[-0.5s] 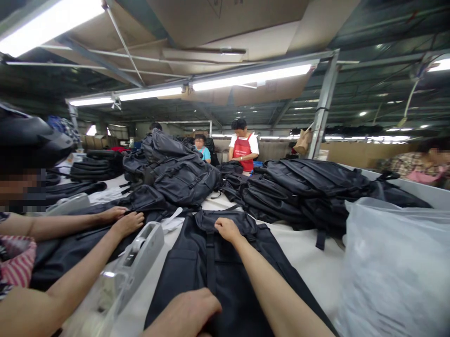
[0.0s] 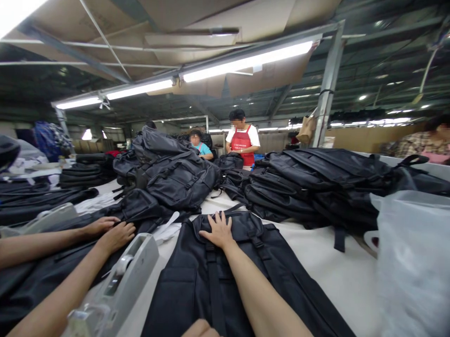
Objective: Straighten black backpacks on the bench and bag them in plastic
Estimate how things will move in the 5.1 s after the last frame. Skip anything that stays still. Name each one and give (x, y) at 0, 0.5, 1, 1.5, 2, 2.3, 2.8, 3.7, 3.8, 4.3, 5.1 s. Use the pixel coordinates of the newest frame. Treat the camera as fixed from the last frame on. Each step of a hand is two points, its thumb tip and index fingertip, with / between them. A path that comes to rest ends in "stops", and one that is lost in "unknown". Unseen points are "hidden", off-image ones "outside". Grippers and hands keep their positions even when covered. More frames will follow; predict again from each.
black backpack: (233, 281) (234, 286) (234, 283) (234, 279) (227, 293) (235, 323) (239, 309) (231, 271) (229, 267) (216, 256) (229, 257)
left hand: (131, 239)/(129, 243) (135, 232)/(134, 239) (134, 231)/(131, 241) unknown
right hand: (199, 232)/(208, 216) (200, 231)/(208, 218) (202, 228)/(208, 221) (199, 233)/(208, 221) (216, 236)/(214, 238) (270, 291)/(258, 266) (275, 323)/(261, 283) (240, 228)/(239, 236) (223, 226)/(223, 232) (205, 225)/(201, 225) (211, 215)/(210, 217)

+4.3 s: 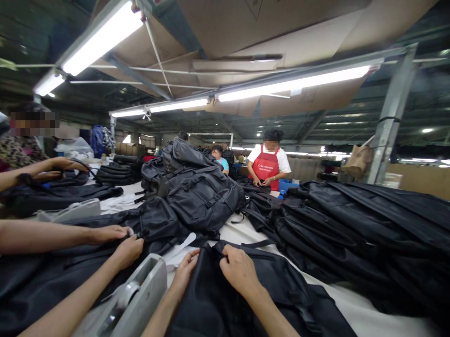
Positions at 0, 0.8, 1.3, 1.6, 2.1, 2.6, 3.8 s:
black backpack: (240, 314) (260, 323) (260, 326) (265, 331) (263, 324) (243, 313) (263, 331)
left hand: (199, 255)/(201, 250) (218, 239)/(212, 241) (219, 242)/(216, 238) (216, 243)/(214, 253) (216, 263)/(215, 269) (207, 266)/(205, 251) (221, 273)/(227, 278)
right hand: (229, 261)/(224, 259) (239, 249)/(237, 252) (240, 251)/(237, 251) (240, 251)/(237, 253) (237, 254)/(231, 251) (231, 260)/(221, 259) unknown

